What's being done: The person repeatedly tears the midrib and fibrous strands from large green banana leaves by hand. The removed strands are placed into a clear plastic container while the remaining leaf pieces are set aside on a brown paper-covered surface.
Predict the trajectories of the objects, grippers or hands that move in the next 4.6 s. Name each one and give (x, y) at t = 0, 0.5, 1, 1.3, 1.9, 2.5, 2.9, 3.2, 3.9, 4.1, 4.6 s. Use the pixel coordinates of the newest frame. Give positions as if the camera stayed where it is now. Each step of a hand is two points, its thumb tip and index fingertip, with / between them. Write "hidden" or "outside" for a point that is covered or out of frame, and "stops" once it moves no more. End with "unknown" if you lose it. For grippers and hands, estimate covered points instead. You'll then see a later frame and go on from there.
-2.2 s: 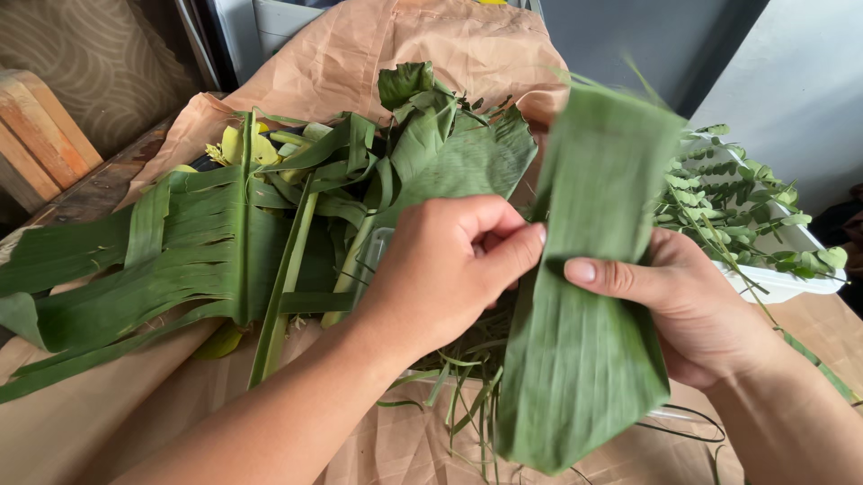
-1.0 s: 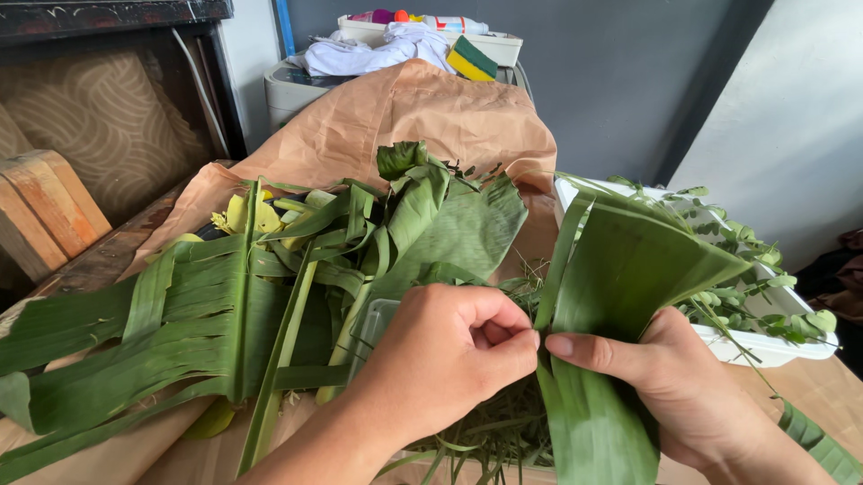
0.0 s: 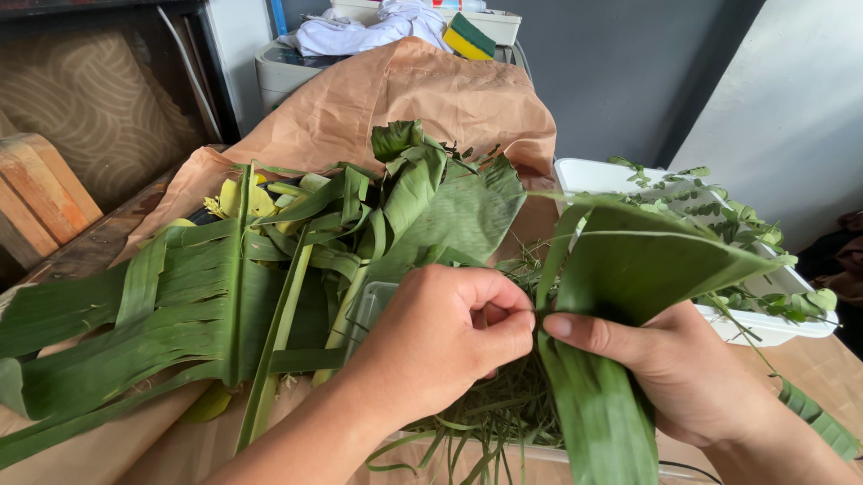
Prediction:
green banana leaf piece: (603, 313) (730, 297) (794, 304) (636, 322) (634, 312) (608, 342) (598, 355) (600, 343) (590, 355) stops
left hand: (528, 327)/(525, 331) (446, 222)/(453, 228) (433, 228)/(438, 240) (501, 301)/(479, 301) (531, 310)/(523, 308) (542, 313)/(533, 310) (543, 310)/(534, 308) (533, 313)/(531, 309) (536, 318)/(532, 310) (537, 314)/(533, 306) (532, 319)/(523, 310)
right hand: (570, 325)/(559, 309) (782, 250)/(739, 280) (729, 248)/(705, 266) (603, 293)/(598, 286) (600, 288)/(589, 284) (569, 302)/(552, 288) (563, 324)/(552, 293) (564, 309)/(554, 286) (556, 316)/(543, 289) (556, 316)/(549, 287) (556, 318)/(550, 284)

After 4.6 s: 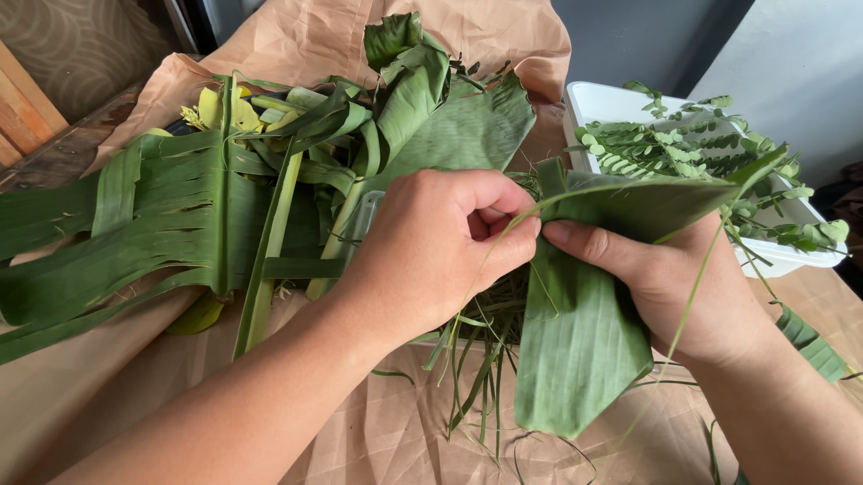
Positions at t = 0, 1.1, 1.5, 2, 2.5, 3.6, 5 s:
green banana leaf piece: (593, 276) (766, 210) (817, 229) (802, 210) (604, 280) (590, 285) (723, 273)
left hand: (538, 231)/(528, 223) (472, 132)/(478, 143) (392, 84)/(392, 110) (407, 95)/(410, 102) (556, 237)/(550, 180) (543, 185)/(530, 220) (466, 87)/(453, 157)
right hand: (562, 233)/(558, 198) (824, 133)/(802, 163) (816, 158)/(826, 152) (745, 146)/(734, 164) (596, 227)/(551, 214) (619, 195)/(570, 193) (679, 200)/(694, 233)

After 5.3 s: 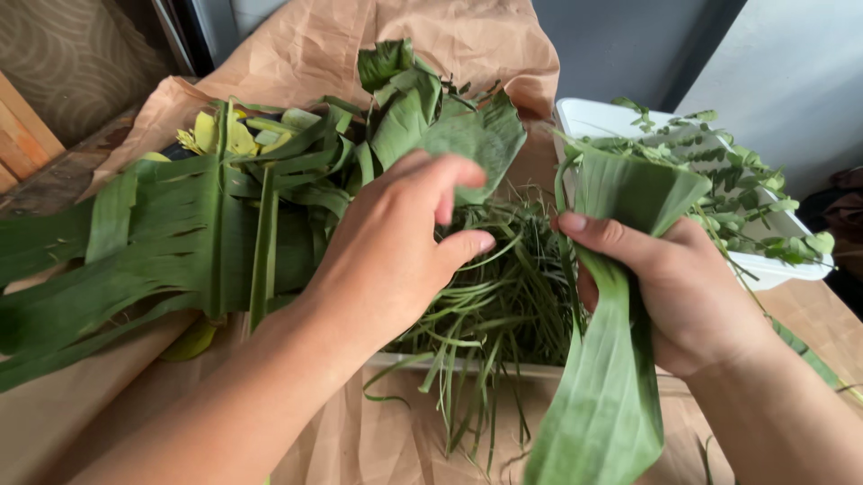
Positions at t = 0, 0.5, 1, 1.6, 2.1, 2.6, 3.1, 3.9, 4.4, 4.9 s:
green banana leaf piece: (610, 296) (608, 289) (612, 279) (564, 259) (585, 267) (582, 270) (582, 278) (581, 294) (658, 262) (725, 218)
left hand: (496, 242)/(475, 194) (561, 284)/(537, 279) (570, 290)/(545, 282) (516, 230)/(513, 232) (529, 253)/(525, 245) (528, 254)/(519, 253) (519, 260)/(511, 258) (519, 260)/(511, 260) (491, 208)/(493, 212) (407, 144)/(415, 157)
right hand: (582, 226)/(580, 236) (576, 223)/(558, 206) (581, 219)/(569, 199) (560, 240)/(532, 227) (556, 237)/(538, 221) (558, 233)/(554, 217) (544, 242)/(545, 217) (539, 254)/(543, 245) (668, 192)/(647, 195) (740, 178)/(731, 179)

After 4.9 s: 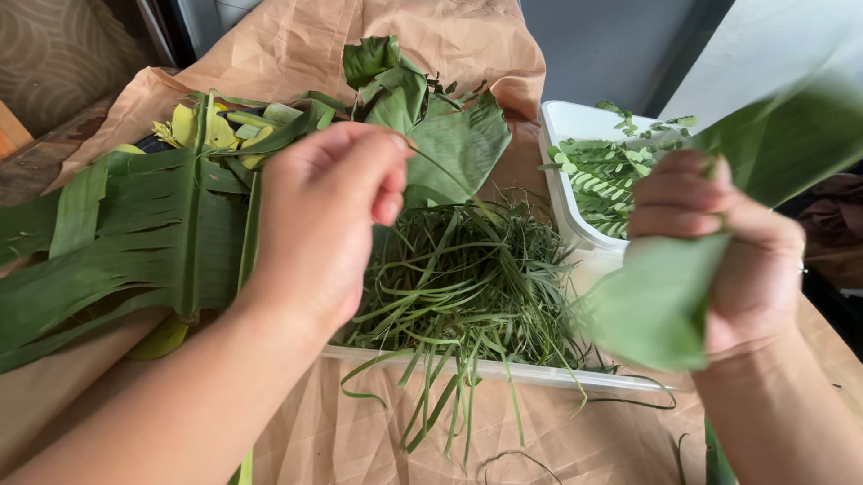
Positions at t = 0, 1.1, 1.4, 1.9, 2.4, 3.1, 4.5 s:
green banana leaf piece: (708, 229) (599, 260) (602, 267) (601, 286) (590, 298) (587, 298) (805, 304)
left hand: (396, 146)/(404, 160) (520, 255)/(515, 250) (516, 262)/(511, 266) (527, 272)/(517, 269) (518, 252)/(519, 249) (520, 267)/(514, 259) (329, 113)/(335, 122)
right hand: (723, 190)/(714, 191) (557, 261)/(555, 230) (546, 269)/(548, 231) (550, 275)/(548, 241) (545, 272)/(546, 244) (540, 278)/(536, 238) (819, 204)/(833, 212)

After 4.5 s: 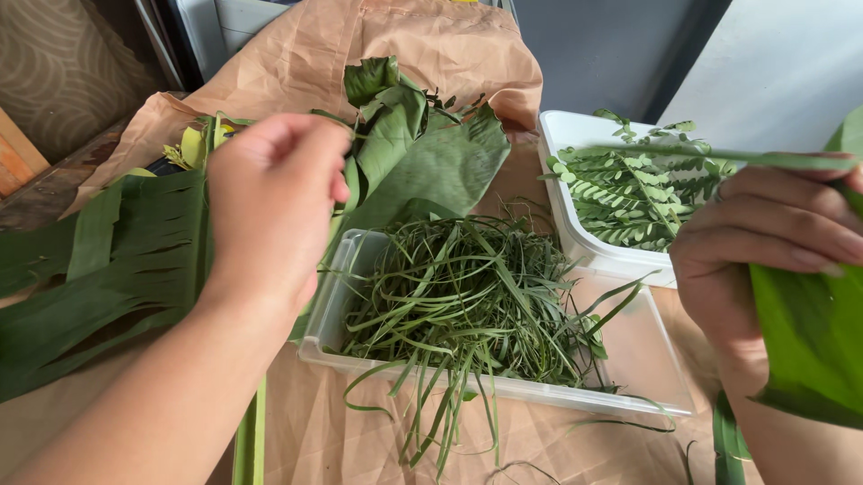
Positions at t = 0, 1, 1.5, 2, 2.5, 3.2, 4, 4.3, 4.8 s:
green banana leaf piece: (816, 310) (635, 269) (631, 273) (610, 279) (614, 271) (613, 268) (614, 279) (770, 286) (783, 263)
left hand: (338, 135)/(344, 144) (470, 245)/(462, 223) (532, 240)/(510, 237) (544, 278)/(525, 268) (529, 267)/(521, 271) (523, 280)/(516, 280) (510, 276)/(502, 276) (442, 210)/(442, 208) (350, 130)/(356, 139)
right hand: (825, 208)/(840, 217) (590, 238)/(598, 263) (575, 238)/(572, 226) (566, 256)/(555, 226) (567, 250)/(554, 229) (554, 278)/(556, 257) (556, 279)/(559, 264) (706, 228)/(685, 239) (722, 207)/(708, 224)

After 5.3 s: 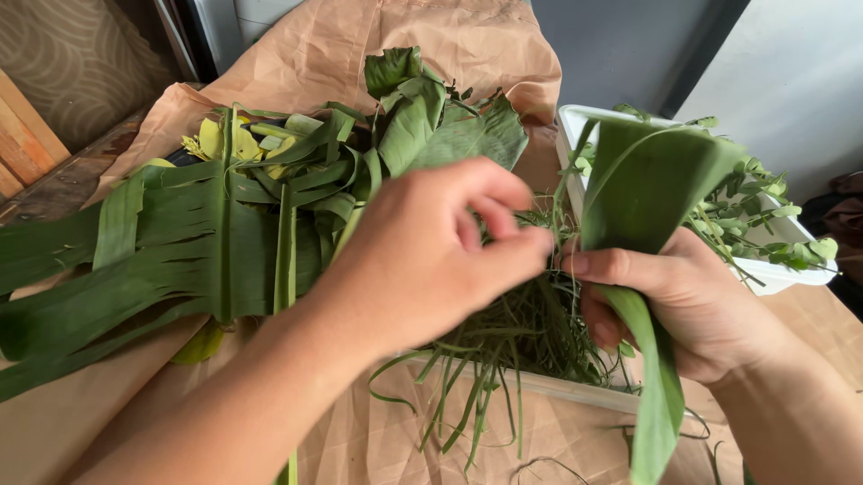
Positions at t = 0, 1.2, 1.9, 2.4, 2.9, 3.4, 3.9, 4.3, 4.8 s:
green banana leaf piece: (634, 256) (709, 233) (715, 233) (620, 290) (613, 307) (614, 308) (609, 309) (668, 299) (597, 288)
left hand: (544, 251)/(517, 222) (361, 77)/(367, 83) (459, 182)/(459, 186) (491, 194)/(478, 132) (561, 214)/(537, 154) (492, 143)/(502, 167) (474, 158)/(481, 191) (401, 127)/(409, 159) (503, 222)/(506, 209)
right hand: (585, 261)/(580, 264) (673, 181)/(647, 211) (696, 180)/(650, 211) (590, 244)/(559, 235) (574, 267)/(553, 249) (581, 285)/(571, 284) (579, 304)/(554, 297) (625, 281)/(598, 254) (573, 250)/(554, 253)

